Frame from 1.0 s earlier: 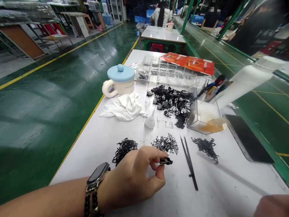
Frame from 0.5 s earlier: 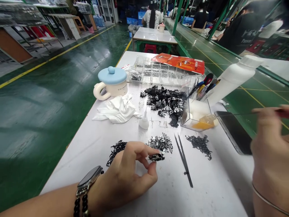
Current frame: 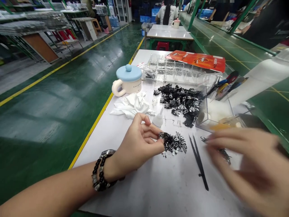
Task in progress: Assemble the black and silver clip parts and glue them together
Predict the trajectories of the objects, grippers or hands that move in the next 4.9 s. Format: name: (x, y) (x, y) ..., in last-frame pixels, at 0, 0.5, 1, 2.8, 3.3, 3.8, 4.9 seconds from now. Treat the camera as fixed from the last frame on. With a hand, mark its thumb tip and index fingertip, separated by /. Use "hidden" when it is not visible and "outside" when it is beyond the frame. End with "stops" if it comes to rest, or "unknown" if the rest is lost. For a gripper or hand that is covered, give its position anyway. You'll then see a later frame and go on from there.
black and silver clip assembly: (163, 137) (159, 131) (160, 133) (180, 168) (179, 166) (181, 167) (183, 167)
left hand: (164, 141)/(150, 127) (159, 137)/(145, 124) (159, 137)/(146, 124) (173, 174)/(175, 160) (174, 174)/(176, 160) (175, 177)/(178, 164) (174, 174)/(178, 165)
right hand: (197, 159)/(193, 156) (146, 154)/(141, 153) (145, 155)/(141, 153) (197, 188)/(186, 179) (197, 187)/(186, 175) unknown

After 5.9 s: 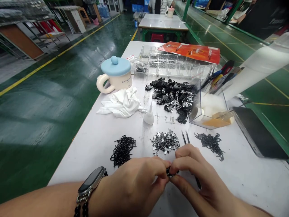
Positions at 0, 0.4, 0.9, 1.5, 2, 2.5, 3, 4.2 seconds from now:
black and silver clip assembly: (171, 172) (167, 171) (175, 174) (173, 167) (172, 164) (171, 162) (172, 166) (171, 166)
small black clip piece: hidden hidden hidden hidden (221, 158) (217, 155) (198, 176) (179, 169)
left hand: (161, 179)/(168, 182) (163, 177)/(165, 172) (175, 173)/(160, 156) (175, 169)/(171, 158) (176, 167)/(172, 155) (176, 171)/(172, 154) (177, 174)/(171, 157) (176, 172)/(170, 156)
right hand: (177, 173)/(173, 173) (176, 172)/(170, 171) (202, 167)/(201, 159) (227, 162)/(225, 159) (224, 162)/(225, 164) (230, 171)/(222, 164) (200, 173)/(199, 172) (179, 171)/(183, 171)

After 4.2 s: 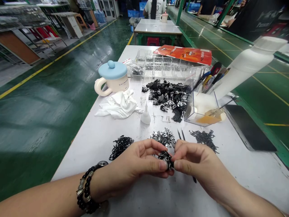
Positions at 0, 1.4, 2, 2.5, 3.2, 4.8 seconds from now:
black tweezers: (182, 136) (182, 136) (182, 136) (245, 152) (227, 162) (222, 177)
left hand: (170, 165)/(165, 152) (169, 165)/(165, 152) (169, 160)/(164, 151) (168, 159)/(164, 150) (170, 162)/(164, 152) (166, 160)/(165, 150)
right hand: (173, 164)/(176, 164) (173, 166)/(172, 165) (200, 151)/(187, 148) (226, 153)/(227, 150) (203, 165)/(204, 163) (209, 171)/(215, 182)

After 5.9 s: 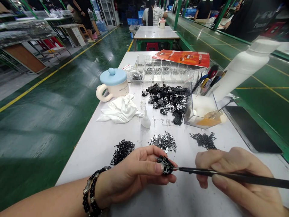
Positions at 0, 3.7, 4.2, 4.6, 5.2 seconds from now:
black and silver clip assembly: (165, 166) (160, 166) (170, 179) (170, 174) (167, 165)
black tweezers: (226, 176) (192, 138) stops
left hand: (167, 169)/(168, 157) (162, 180)/(162, 157) (169, 197)/(170, 164) (168, 188)/(168, 156) (155, 168)/(168, 164)

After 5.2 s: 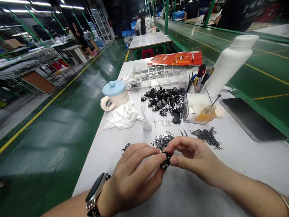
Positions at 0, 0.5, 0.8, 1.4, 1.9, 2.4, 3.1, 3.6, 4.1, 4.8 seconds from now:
black and silver clip assembly: (166, 160) (164, 161) (164, 160) (165, 162) (164, 161) (171, 177) (167, 174) stops
small translucent glue bottle: (147, 124) (147, 124) (147, 124) (147, 124) (147, 124) (147, 124) (214, 156) (199, 166) (198, 166) (202, 167)
left hand: (156, 164)/(165, 158) (157, 163)/(167, 159) (162, 166)/(165, 160) (166, 167)/(165, 159) (166, 166)/(165, 161) (170, 183)/(171, 181) (166, 179)/(167, 173) stops
right hand: (169, 161)/(167, 153) (167, 163)/(167, 157) (167, 164)/(170, 164) (166, 161)/(173, 165) (166, 161)/(173, 165) (147, 131)/(151, 122) (214, 148)/(211, 151) (195, 163)/(196, 161) (197, 168)/(197, 164) (197, 165)/(203, 166)

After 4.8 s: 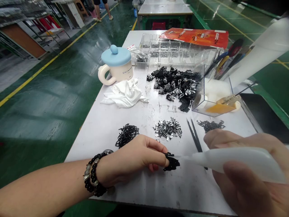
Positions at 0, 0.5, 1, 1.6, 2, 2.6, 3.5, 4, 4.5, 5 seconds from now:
small translucent glue bottle: (237, 163) (234, 166) (179, 120) (158, 103) stops
thin dark applicator stick: (238, 93) (238, 93) (238, 93) (238, 93) (240, 90) (217, 124) (191, 140) (221, 115) (252, 88) (252, 88)
right hand: (224, 159)/(232, 161) (229, 166)/(224, 163) unknown

